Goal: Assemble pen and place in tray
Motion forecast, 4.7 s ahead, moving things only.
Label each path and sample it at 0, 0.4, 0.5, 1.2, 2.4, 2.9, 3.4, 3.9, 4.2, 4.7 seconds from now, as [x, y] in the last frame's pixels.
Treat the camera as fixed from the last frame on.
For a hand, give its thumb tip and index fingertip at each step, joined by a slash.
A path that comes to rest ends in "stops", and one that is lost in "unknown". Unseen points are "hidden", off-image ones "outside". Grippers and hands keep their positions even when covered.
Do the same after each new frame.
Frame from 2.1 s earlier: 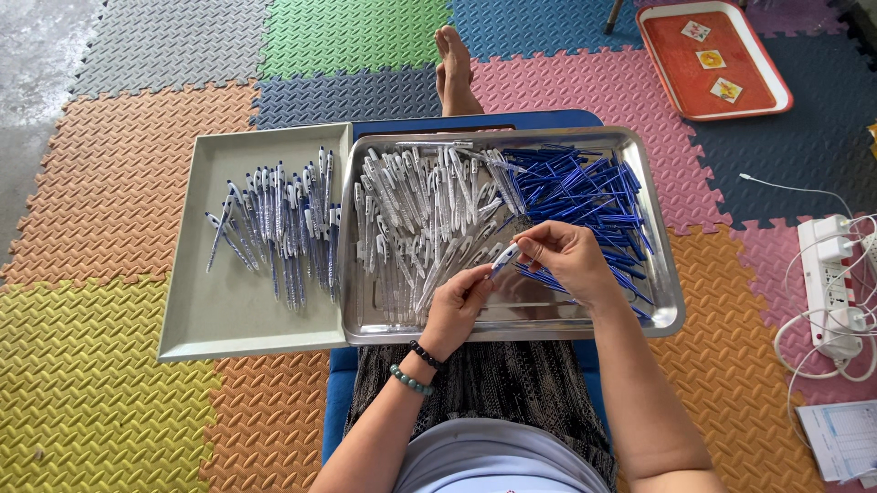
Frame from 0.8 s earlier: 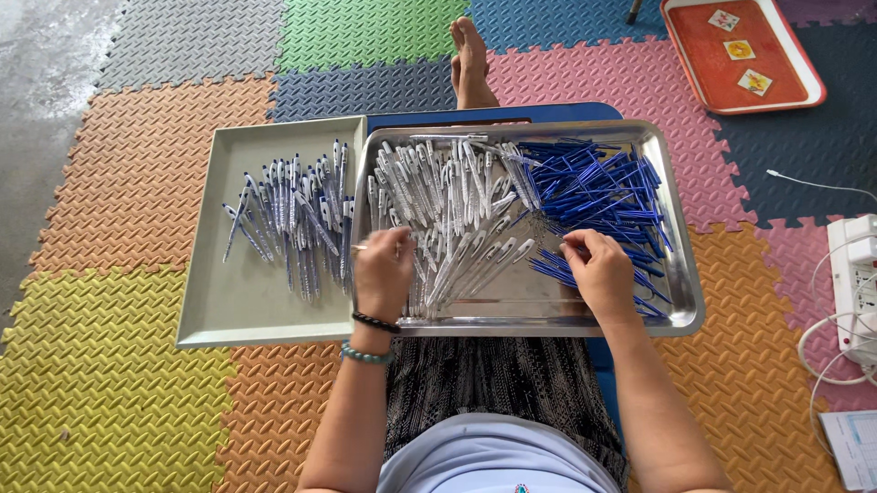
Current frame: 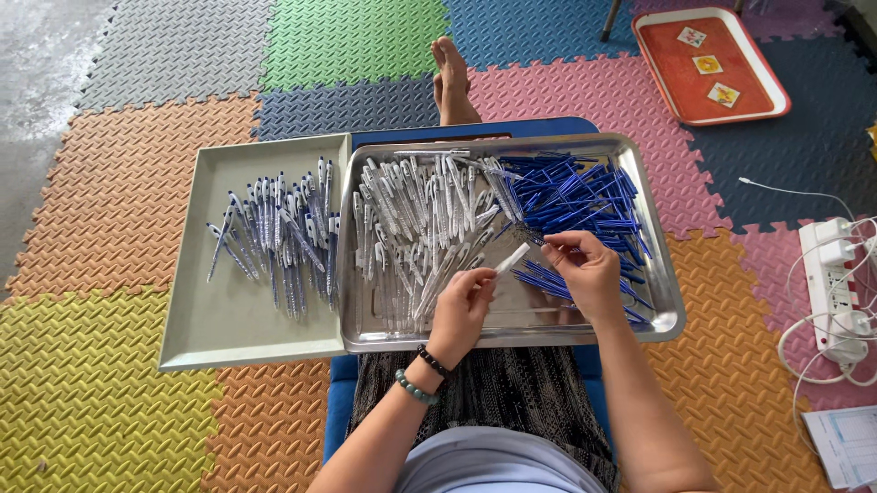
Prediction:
clear and white pen barrel: [502, 267] [500, 271] [500, 271] [484, 259] [484, 264] [499, 272] [508, 275] [505, 275] [497, 269] [468, 271]
blue ink refill: hidden hidden hidden hidden [529, 280] [562, 232] [550, 235] hidden hidden hidden
left hand: [493, 283]/[494, 276] [487, 286]/[491, 278] [486, 286]/[492, 279] [475, 280]/[482, 272] [496, 294]/[485, 284] [491, 289]/[497, 285] [490, 297]/[499, 282] [490, 299]/[497, 278] [484, 295]/[490, 276] [470, 294]/[472, 280]
right hand: [543, 247]/[545, 240] [543, 240]/[539, 239] [538, 241]/[534, 241] [559, 250]/[558, 250] [519, 286]/[531, 264] [578, 225]/[591, 197] [547, 236]/[569, 210] [530, 245]/[530, 244] [570, 228]/[567, 226] [567, 256]/[570, 252]

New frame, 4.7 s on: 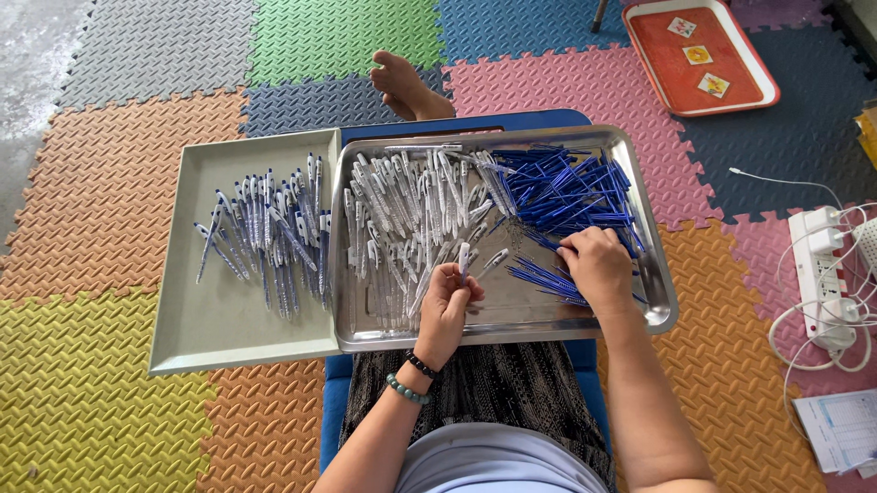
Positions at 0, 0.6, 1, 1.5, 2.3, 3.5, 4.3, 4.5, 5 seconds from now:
clear and white pen barrel: [463, 267] [479, 267] [491, 270] [491, 271] [490, 271] [492, 269] [492, 269] [492, 268] [426, 248]
blue pen plunger: [555, 245] [511, 267] [527, 236] [522, 240] [516, 242] hidden hidden hidden hidden
left hand: [466, 290]/[467, 276] [471, 277]/[485, 275] [478, 284]/[487, 275] [479, 284]/[488, 276] [479, 284]/[488, 275] [479, 283]/[487, 275] [479, 284]/[489, 275] [480, 285]/[490, 276] [429, 264]/[427, 234]
right hand: [562, 250]/[565, 246] [507, 272]/[510, 261] [529, 232]/[532, 220] [517, 237]/[522, 226] [508, 247]/[509, 236] [509, 246]/[508, 245] [510, 246]/[506, 245] [512, 244]/[507, 242] [546, 243]/[541, 236]

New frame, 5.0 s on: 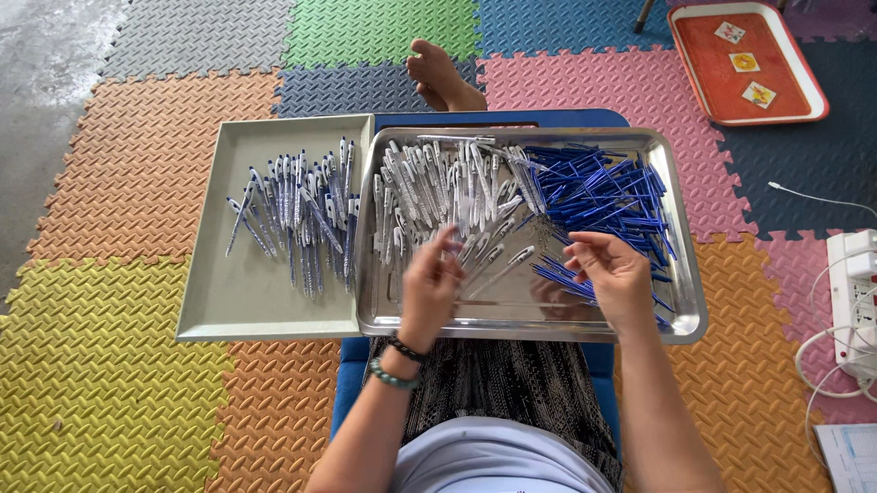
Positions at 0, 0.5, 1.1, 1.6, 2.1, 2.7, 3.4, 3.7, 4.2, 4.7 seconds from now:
clear and white pen barrel: [454, 240] [335, 228] hidden hidden hidden hidden hidden hidden hidden hidden
clear and white pen barrel: [507, 267] [507, 267] [513, 264] [521, 260] [526, 263] [528, 263] [530, 265] [533, 265] [528, 260] [503, 249]
left hand: [455, 256]/[456, 226] [367, 235]/[363, 212] [493, 287]/[500, 268] [511, 286]/[516, 268] [515, 289]/[521, 273] [514, 289]/[521, 273] [514, 290]/[522, 274] [517, 291]/[526, 273] [511, 287]/[521, 265] [492, 280]/[500, 257]
right hand: [577, 245]/[572, 237] [641, 251]/[641, 248] [556, 262]/[559, 258] [559, 233]/[560, 212] [540, 241]/[540, 230] [555, 246]/[556, 236] [542, 255]/[541, 244] [556, 241]/[554, 239] [567, 241]/[566, 238] [651, 281]/[652, 273]

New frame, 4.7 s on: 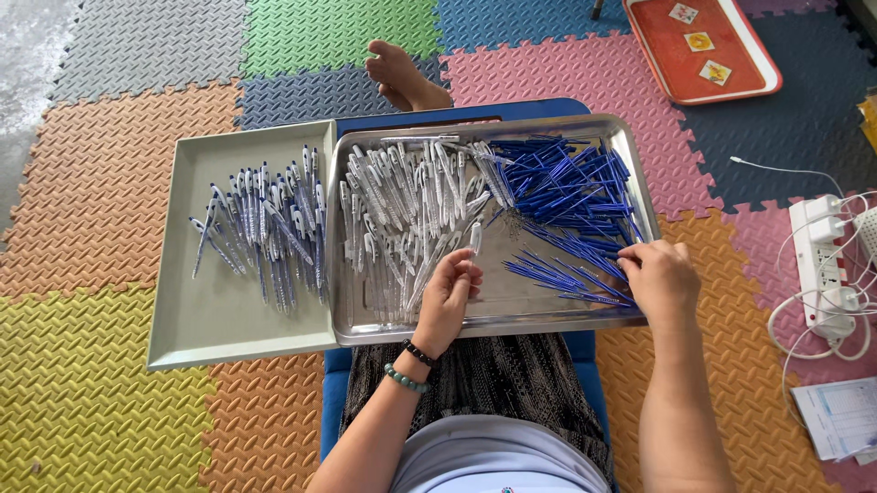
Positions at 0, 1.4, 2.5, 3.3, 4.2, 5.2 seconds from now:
clear and white pen barrel: [473, 246] [491, 259] [484, 258] [481, 255] [484, 262] [488, 264]
blue ink refill: [614, 263] [535, 226] hidden hidden hidden hidden
blue pen plunger: hidden hidden hidden [601, 241] [521, 230] [510, 232]
left hand: [466, 278]/[473, 254] [478, 279]/[490, 266] [474, 275]/[485, 260] [470, 274]/[479, 259] [477, 270]/[488, 270] [478, 272]/[490, 271]
right hand: [623, 263]/[623, 256] [571, 191]/[565, 190] [572, 224]/[575, 225] [610, 247]/[608, 242] [529, 225]/[531, 219] [512, 228]/[508, 214]

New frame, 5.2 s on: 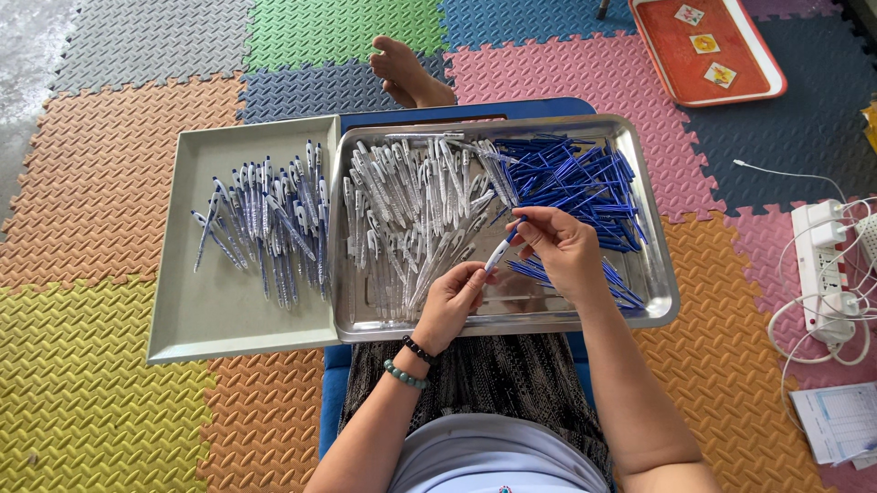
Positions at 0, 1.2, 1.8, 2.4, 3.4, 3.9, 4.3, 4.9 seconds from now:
clear and white pen barrel: [492, 262] [491, 259] [493, 261] [481, 248] hidden hidden hidden hidden
clear and white pen barrel: hidden hidden hidden hidden [458, 260] [469, 266] [476, 249] [473, 252]
left hand: [482, 270]/[494, 269] [480, 272]/[494, 268] [481, 274]/[492, 269] [475, 274]/[478, 245] [444, 280]/[442, 273] [464, 286]/[456, 286] [482, 277]/[478, 260] [481, 278]/[479, 265]
right hand: [517, 226]/[513, 212] [507, 234]/[507, 233] [506, 235]/[509, 236] [525, 261]/[531, 252] [537, 250]/[539, 248] [526, 260]/[527, 258] [523, 261]/[521, 258] [531, 250]/[533, 250]

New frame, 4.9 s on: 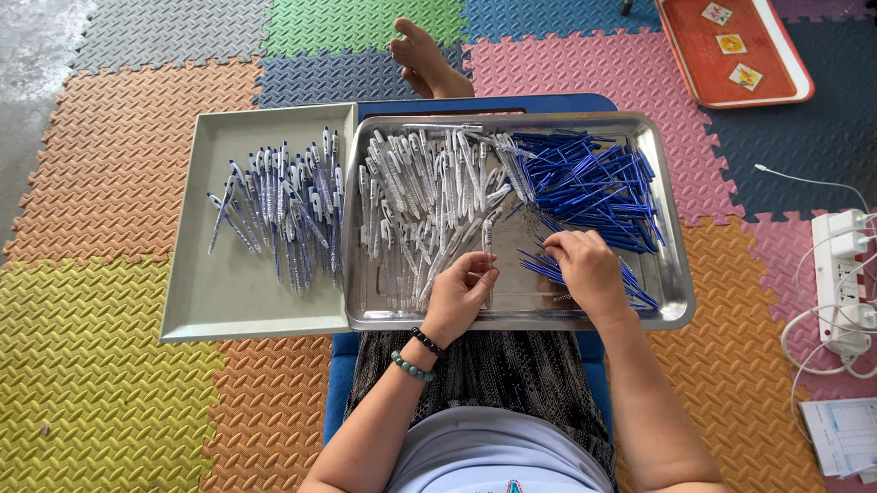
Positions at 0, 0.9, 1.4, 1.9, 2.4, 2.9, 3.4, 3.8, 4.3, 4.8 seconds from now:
clear and white pen barrel: [486, 246] [508, 261] [505, 260] [508, 261] [505, 257] [502, 254] [511, 258] stops
blue ink refill: hidden hidden hidden hidden hidden [569, 258] [577, 244] [576, 226] [559, 229] hidden
left hand: [494, 273]/[492, 260] [505, 284]/[503, 270] stops
right hand: [546, 247]/[548, 247] [532, 235]/[538, 227] [525, 240]/[525, 236] [528, 242]/[525, 240] [585, 247]/[584, 244] [587, 263]/[588, 263] [607, 231]/[602, 226] [609, 200]/[631, 195] [575, 206]/[591, 200] [535, 236]/[540, 234]

